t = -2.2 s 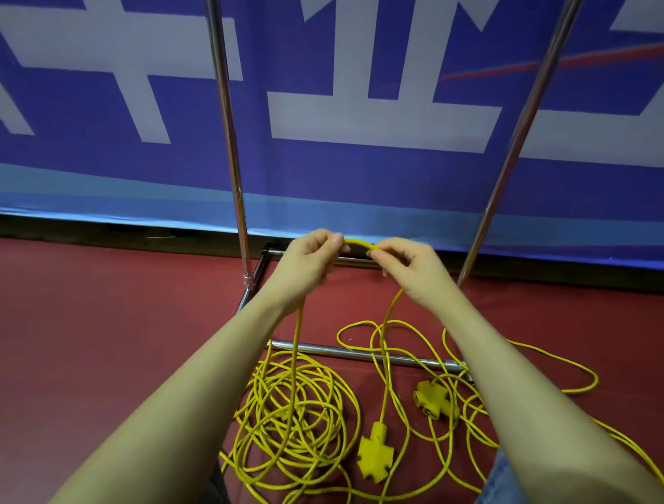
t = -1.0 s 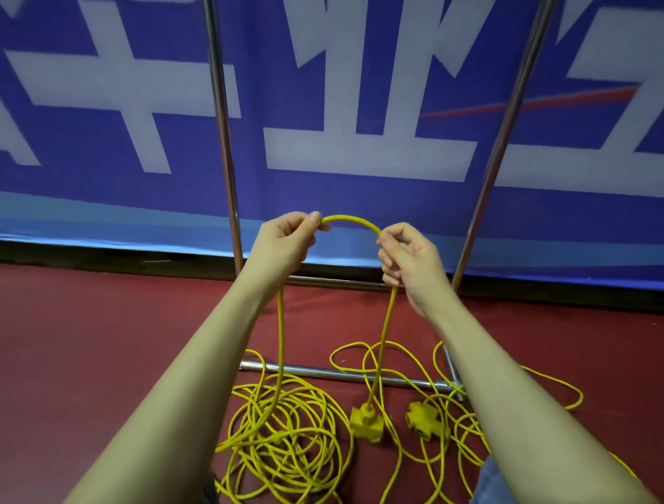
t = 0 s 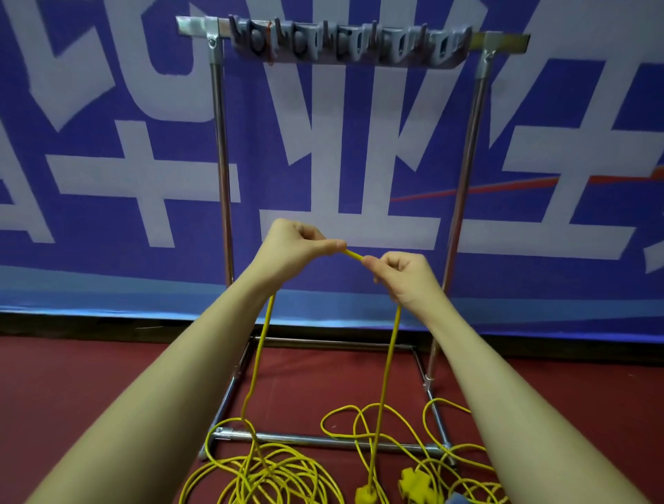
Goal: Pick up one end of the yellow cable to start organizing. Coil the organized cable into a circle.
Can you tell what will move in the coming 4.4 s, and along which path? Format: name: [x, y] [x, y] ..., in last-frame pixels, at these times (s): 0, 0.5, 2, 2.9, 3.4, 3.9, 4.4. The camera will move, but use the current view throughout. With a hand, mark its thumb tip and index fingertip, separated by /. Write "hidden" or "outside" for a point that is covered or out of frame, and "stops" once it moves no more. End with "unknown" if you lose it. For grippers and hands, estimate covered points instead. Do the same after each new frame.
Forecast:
yellow extension cable with socket head: [366, 495] [407, 426] [325, 391] [286, 442] [312, 424] [292, 445] [320, 432]
left hand: [346, 238]/[333, 252] [291, 266]/[286, 287] [314, 362]/[321, 368] [309, 341]/[322, 352] [312, 353]/[303, 376] [323, 353]/[332, 368] [342, 378]/[353, 378]
right hand: [363, 255]/[376, 280] [380, 305]/[388, 329] [334, 330]/[329, 332] [354, 334]/[346, 337] [372, 302]/[361, 306] [376, 312]/[363, 307] [369, 293]/[355, 290]

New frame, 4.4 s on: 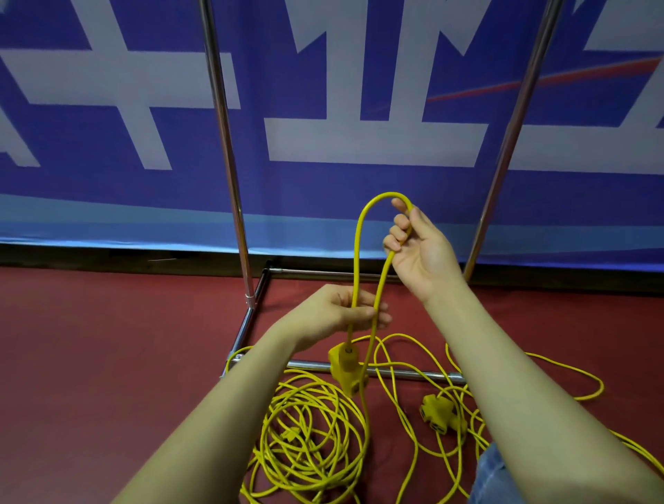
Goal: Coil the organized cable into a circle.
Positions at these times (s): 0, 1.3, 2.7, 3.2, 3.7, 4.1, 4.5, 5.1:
yellow extension cable with socket head: [348, 367] [303, 352] [288, 359] [305, 327] [279, 322] [302, 307] [290, 325] [283, 324]
left hand: [372, 309]/[385, 308] [290, 251]/[304, 272] [300, 262]/[310, 276] [267, 242]/[307, 264] [297, 279]/[295, 270] [295, 260]/[304, 251] [301, 247]/[293, 276] [299, 255]/[316, 256]
right hand: [407, 208]/[390, 203] [364, 289]/[360, 281] [403, 239]/[386, 244] [379, 276]/[368, 280] [380, 265]/[372, 288] [373, 323]/[382, 324] [386, 276]/[383, 286] [381, 281]/[378, 260]

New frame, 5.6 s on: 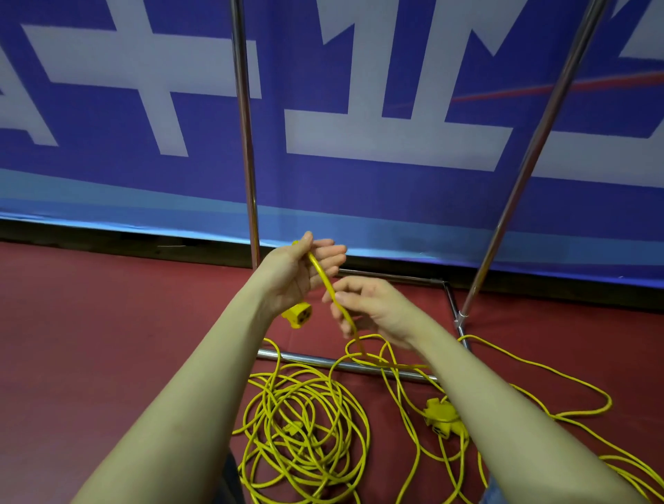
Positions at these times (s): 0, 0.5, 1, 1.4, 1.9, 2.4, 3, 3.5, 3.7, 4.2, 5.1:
yellow extension cable with socket head: [297, 314] [331, 327] [296, 299] [323, 329] [350, 343] [326, 296] [353, 341] [338, 312] [330, 318] [352, 348] [305, 340]
left hand: [310, 234]/[336, 244] [328, 259]/[334, 253] [300, 212]/[299, 238] [347, 273]/[359, 293] [375, 285]/[384, 290] [322, 235]/[334, 237] [379, 297]/[391, 301] [345, 249]/[353, 249] [328, 253]/[346, 256] [377, 296]/[391, 308] [332, 254]/[357, 272]
right hand: [332, 296]/[324, 301] [340, 303]/[341, 313] [373, 318]/[376, 326] [373, 273]/[363, 270] [419, 219]/[372, 245] [358, 287]/[351, 298] [398, 231]/[395, 224] [357, 314]/[350, 317] [360, 280]/[353, 287] [409, 239]/[404, 239] [359, 281]/[349, 291]

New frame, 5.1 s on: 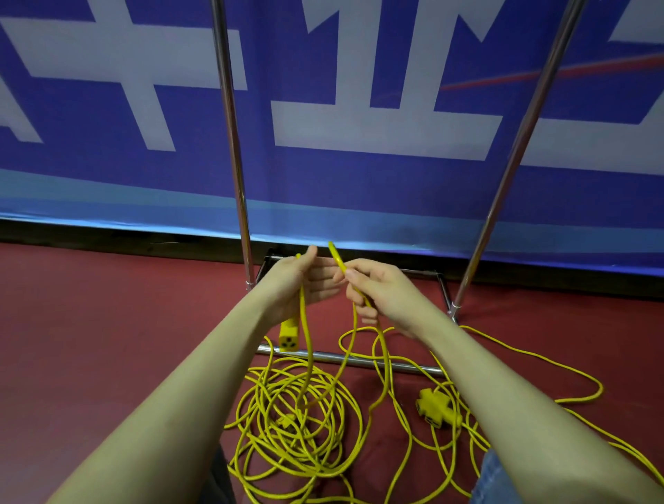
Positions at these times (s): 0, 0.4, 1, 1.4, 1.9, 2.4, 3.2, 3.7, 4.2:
yellow extension cable with socket head: [289, 333] [301, 312] [285, 326] [341, 332] [304, 312] [274, 334] [295, 322] [302, 336] [296, 322]
left hand: [316, 245]/[342, 263] [303, 225]/[310, 232] [316, 241]/[324, 277] [361, 296]/[379, 297] [335, 249]/[342, 240] [311, 248]/[331, 264] [340, 252]/[349, 247] [329, 260]/[348, 274] [315, 233]/[327, 241]
right hand: [342, 272]/[332, 282] [331, 307]/[338, 327] [371, 285]/[372, 285] [405, 220]/[378, 229] [353, 291]/[344, 298] [369, 243]/[355, 243] [359, 308]/[345, 305] [363, 256]/[359, 275] [360, 297]/[364, 318]

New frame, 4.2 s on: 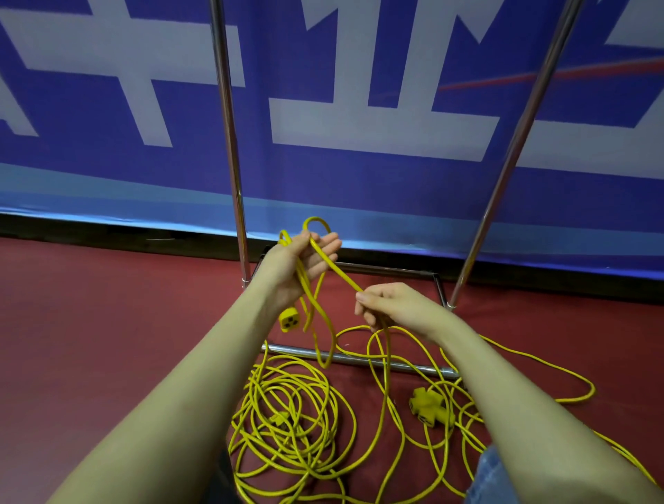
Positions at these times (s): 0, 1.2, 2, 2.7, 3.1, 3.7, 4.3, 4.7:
yellow extension cable with socket head: [289, 319] [295, 316] [256, 313] [306, 321] [334, 353] [382, 308] [421, 344] [409, 340]
left hand: [310, 231]/[321, 238] [297, 223]/[309, 230] [282, 211]/[283, 221] [328, 261]/[315, 287] [325, 270]/[309, 278] [313, 282]/[303, 292] [288, 248]/[271, 259] [285, 241]/[278, 254]
right hand: [354, 295]/[357, 316] [333, 274]/[334, 299] [320, 329]/[337, 333] [343, 270]/[361, 251] [328, 298]/[332, 301] [406, 213]/[403, 236] [412, 248]/[414, 272] [416, 246]/[416, 270]

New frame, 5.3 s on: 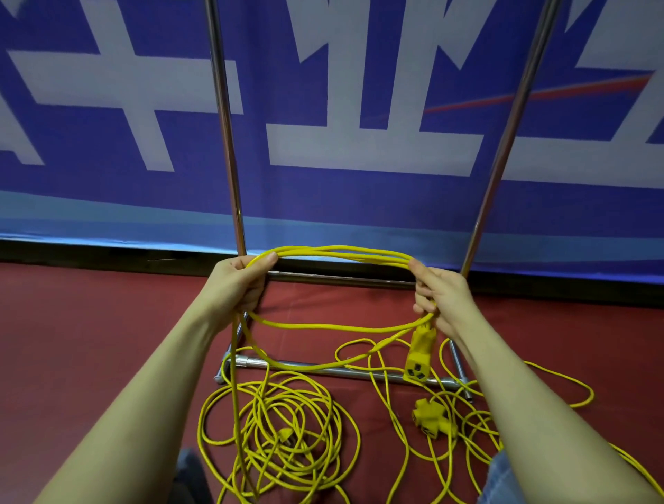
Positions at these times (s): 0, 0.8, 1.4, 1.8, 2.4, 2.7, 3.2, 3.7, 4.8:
yellow extension cable with socket head: [420, 353] [427, 349] [264, 364] [247, 366] [284, 349] [244, 365] [327, 402] [345, 393] [345, 392]
left hand: [276, 255]/[250, 274] [273, 254]/[249, 273] [302, 246]/[296, 259] [270, 232]/[264, 248] [262, 221]/[273, 215] [298, 238]/[306, 262] [346, 307]/[359, 304] [359, 278]/[361, 268] [363, 314]/[376, 308]
right hand: [409, 260]/[425, 282] [407, 263]/[419, 286] [347, 292]/[342, 296] [298, 340]/[290, 331] [348, 316]/[355, 332] [366, 286]/[374, 291] [395, 236]/[364, 242] [389, 262]/[383, 266] [402, 238]/[396, 230]

